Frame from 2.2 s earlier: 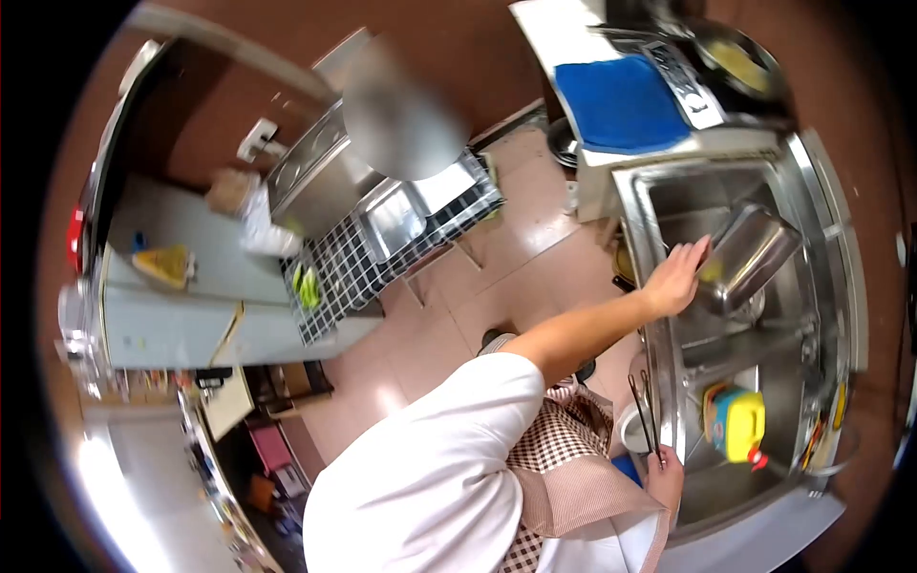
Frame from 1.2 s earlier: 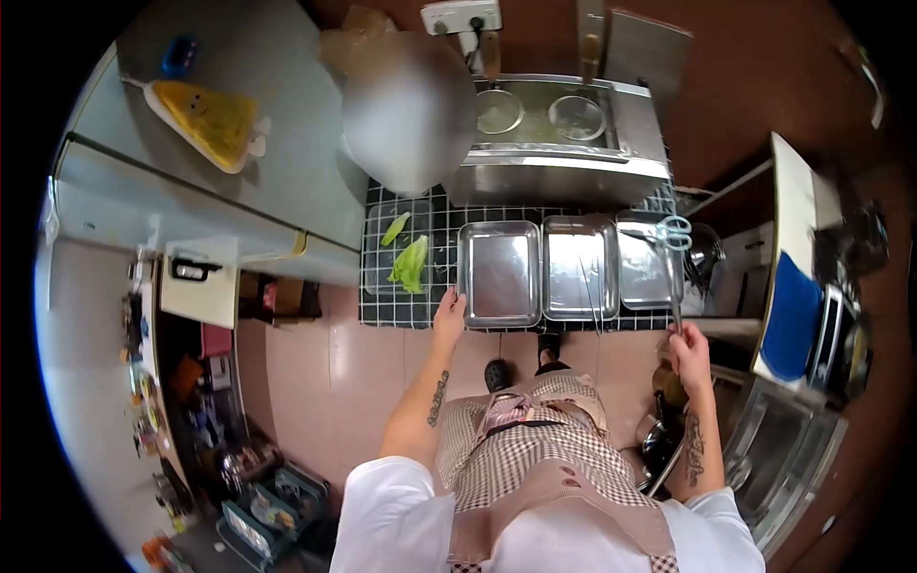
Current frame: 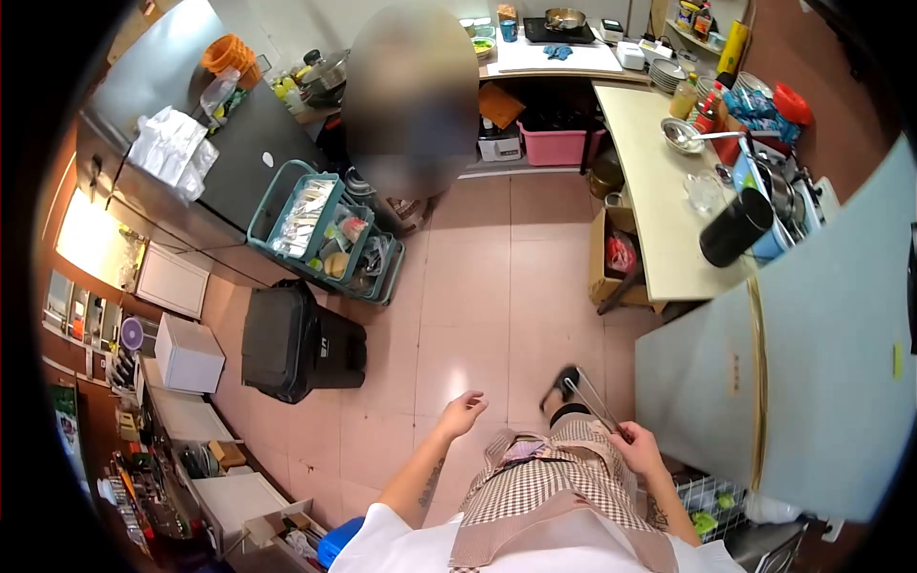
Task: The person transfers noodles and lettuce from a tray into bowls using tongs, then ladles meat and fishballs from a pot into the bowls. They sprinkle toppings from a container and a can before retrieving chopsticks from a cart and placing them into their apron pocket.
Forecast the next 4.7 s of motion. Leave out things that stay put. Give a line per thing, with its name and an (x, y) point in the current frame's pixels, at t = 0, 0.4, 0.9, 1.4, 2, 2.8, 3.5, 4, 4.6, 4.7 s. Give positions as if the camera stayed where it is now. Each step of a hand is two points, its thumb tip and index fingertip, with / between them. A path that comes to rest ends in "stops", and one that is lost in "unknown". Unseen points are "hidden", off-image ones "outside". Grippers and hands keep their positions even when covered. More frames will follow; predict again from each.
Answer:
metal tongs: (596, 403) (566, 183) (568, 90) (594, 12) (570, 14) (551, 6) (563, 7) (549, 4) (564, 3) (557, 3)
patterned bowl of noodles with ruffled lettuce: hidden (476, 46) (476, 46) (476, 45) (495, 33) (535, 15) stops
left hand: (486, 405)/(480, 397) (465, 299)/(461, 302) (472, 80)/(471, 84) (474, 54)/(467, 56) (488, 40)/(483, 44) (526, 20)/(520, 22) stops
right hand: (612, 439)/(617, 433) (588, 203)/(595, 203) (572, 99)/(575, 101) (601, 15)/(605, 16) (581, 13)/(584, 14) (562, 5)/(564, 6) (574, 6)/(576, 8) (558, 4)/(560, 5) (577, 2)/(578, 4) (572, 1)/(573, 3)

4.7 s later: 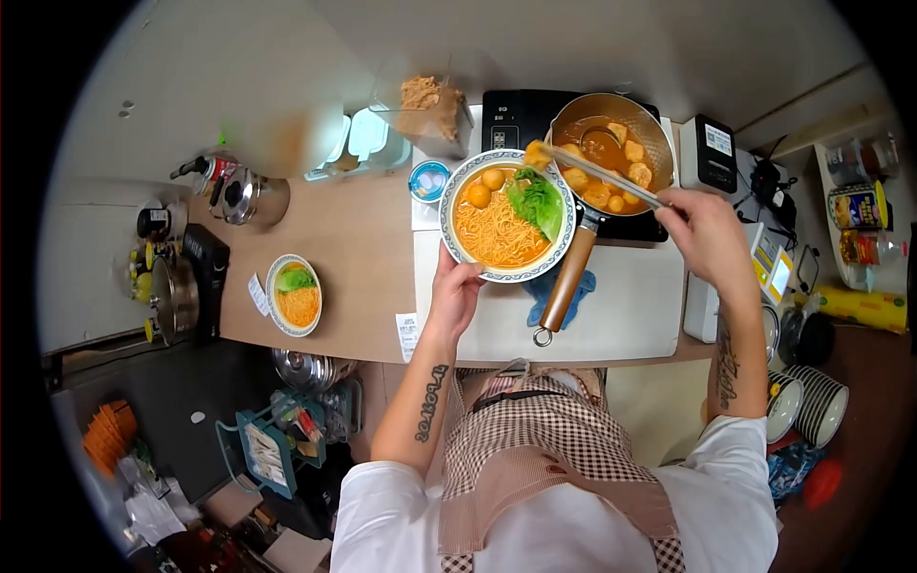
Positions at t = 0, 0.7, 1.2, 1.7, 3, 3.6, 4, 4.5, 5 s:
metal tongs: (606, 176) (535, 239) (614, 168) (597, 213) (620, 204) (642, 188) (642, 188) (560, 237) (493, 248)
patterned bowl of noodles with ruffled lettuce: (507, 215) (506, 219) (505, 214) (502, 210) (496, 205) (493, 207) (492, 210) (473, 217) (412, 255)
left hand: (478, 265)/(463, 222) (476, 267)/(460, 226) (475, 264)/(459, 222) (474, 258)/(460, 218) (467, 254)/(450, 214) (463, 259)/(452, 219) (462, 260)/(450, 220) (446, 270)/(431, 229) (400, 308)/(381, 271)
right hand: (664, 212)/(665, 204) (593, 262)/(595, 251) (657, 195)/(661, 189) (662, 242)/(662, 232) (681, 233)/(679, 221) (693, 217)/(700, 213) (697, 208)/(695, 204) (625, 241)/(623, 235) (551, 253)/(554, 241)

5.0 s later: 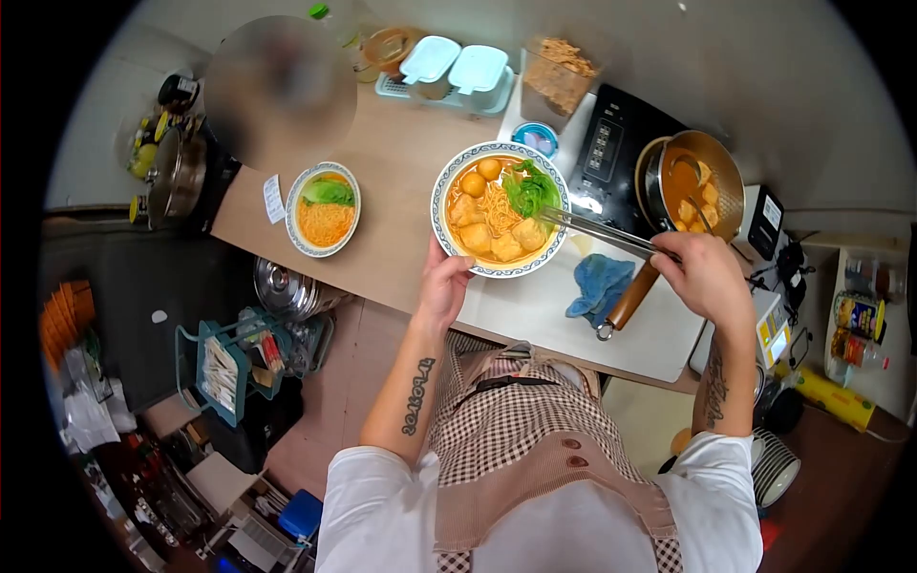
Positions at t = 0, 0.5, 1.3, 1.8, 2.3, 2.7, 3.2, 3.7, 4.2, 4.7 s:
metal tongs: (605, 233) (519, 233) (472, 290) (471, 297) (518, 288) (742, 230) (742, 205) (707, 226) (730, 225) (740, 236)
patterned bowl of noodles with ruffled lettuce: (500, 209) (424, 208) (430, 194) stops
patterned bowl of noodles with long lettuce leaf: (324, 209) (324, 209) (323, 210) (320, 207) (323, 229) (439, 227) (590, 200) (606, 203) (609, 210) (612, 210)
left hand: (469, 259)/(454, 214) (413, 255)/(398, 221) (326, 254)/(315, 237) (329, 245)/(317, 232) (315, 279)/(314, 251) (401, 283)/(408, 248) (551, 234)/(547, 198) (566, 231)/(563, 196) (569, 239)/(563, 199) (571, 238)/(566, 199)
right hand: (661, 259)/(662, 249) (575, 269)/(580, 251) (508, 324)/(515, 308) (510, 333)/(518, 315) (564, 338)/(570, 317) (760, 278)/(768, 275) (762, 241)/(761, 243) (738, 272)/(738, 267) (756, 264)/(759, 264) (770, 274)/(769, 274)

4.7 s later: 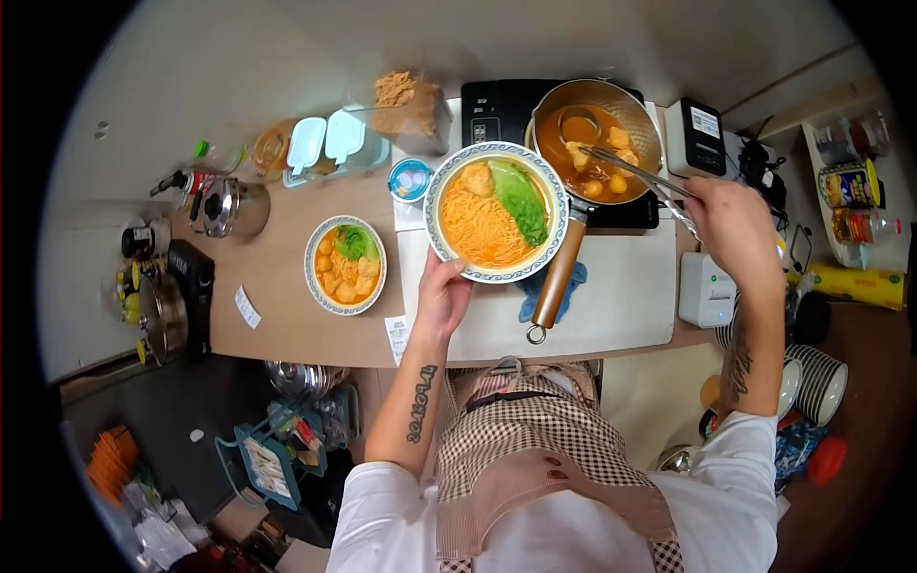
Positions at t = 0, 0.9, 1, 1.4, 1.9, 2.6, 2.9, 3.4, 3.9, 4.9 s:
metal tongs: (640, 175) (653, 147) (648, 147) (595, 176) (596, 186) (642, 149) (547, 230) (532, 252) (644, 177) (638, 190)
right hand: (697, 201)/(697, 200) (701, 171)/(699, 169) (697, 171)/(694, 168) (669, 209)/(674, 202) (642, 215)/(648, 212) (709, 180)/(709, 172) (612, 250)/(615, 238) (598, 265)/(603, 255) (698, 199)/(697, 195) (691, 199)/(691, 201)

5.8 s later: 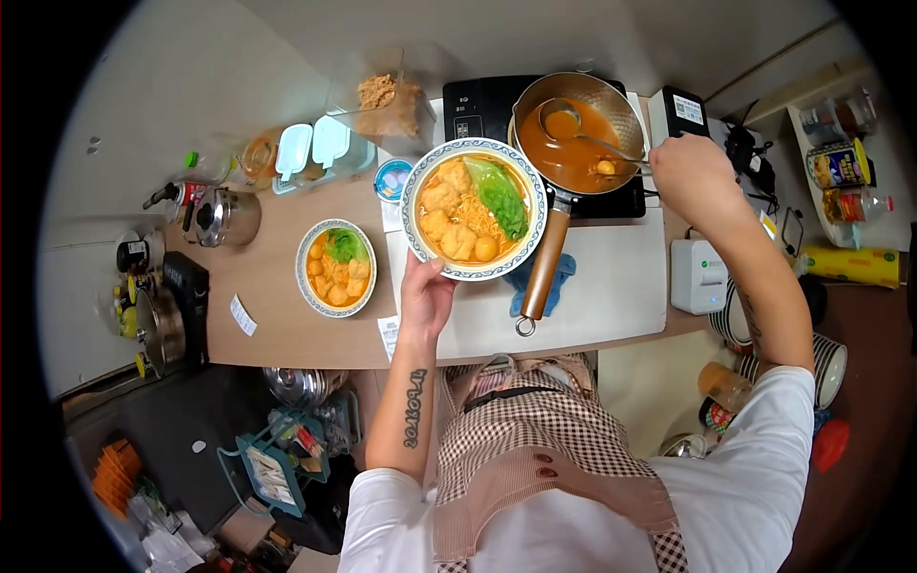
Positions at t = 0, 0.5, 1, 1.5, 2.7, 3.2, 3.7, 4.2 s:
metal tongs: (625, 168) (628, 171) (570, 238) (542, 109) (562, 131) stops
patterned bowl of noodles with long lettuce leaf: (473, 208) (470, 208) (464, 212) (414, 265) (300, 396) (298, 380) (287, 380) (277, 380)
small blue cloth: (540, 284) (540, 284) (540, 284) (540, 284) (480, 261) (485, 178) (474, 254) (561, 267)
left hand: (438, 259)/(430, 222) (435, 259)/(427, 221) (428, 263)/(420, 226) (388, 329)/(380, 287) (293, 443)/(290, 407) (286, 430)/(289, 391) unknown
right hand: (674, 173)/(673, 173) (680, 173)/(678, 171) (638, 251)/(638, 228) (581, 151)/(594, 135) (494, 261)/(501, 243) (478, 187)/(483, 169) (498, 265)/(482, 244) (447, 371)/(450, 357)

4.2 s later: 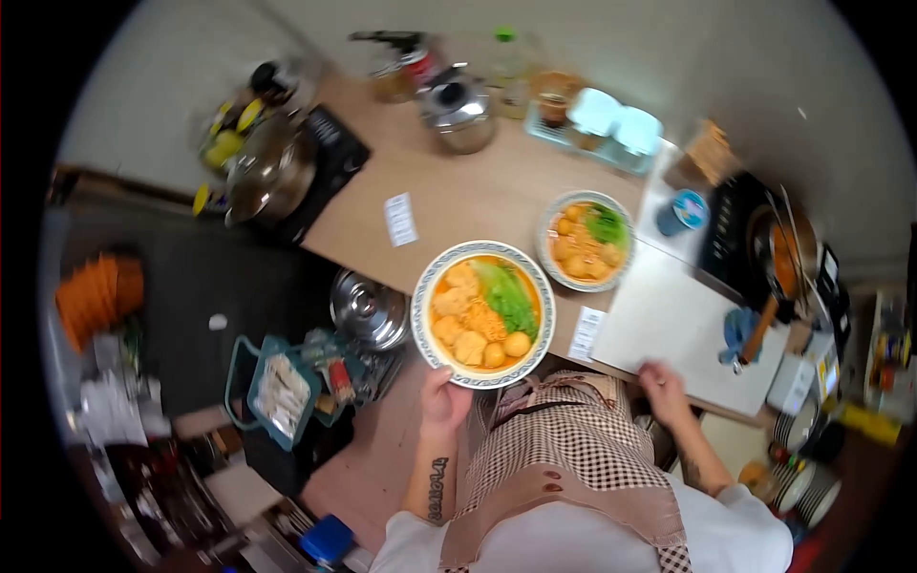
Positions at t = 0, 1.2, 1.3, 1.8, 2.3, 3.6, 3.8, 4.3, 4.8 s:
patterned bowl of noodles with long lettuce leaf: (483, 314) (271, 318) (269, 318) (272, 315) (274, 290) (265, 280) stops
glass pot lid: (264, 166) (236, 164) (224, 167) (443, 216) (430, 212) stops
steel soup ladle: hidden (296, 161) (296, 161) (296, 161) (296, 161) (332, 170) (325, 177) (314, 195) (297, 152)
left hand: (448, 370)/(454, 327) (259, 359)/(268, 339) (254, 357)/(265, 335) (252, 351)/(267, 329) (254, 324)/(269, 306) (250, 316)/(261, 299) (250, 313)/(260, 297) stops
right hand: (643, 380)/(641, 369) (235, 154)/(231, 145) (229, 147)/(226, 134) (457, 210)/(464, 195) (361, 152)/(380, 123) (270, 143)/(279, 157) (270, 148)/(276, 163) (274, 150)/(276, 163) (260, 166)/(262, 164)

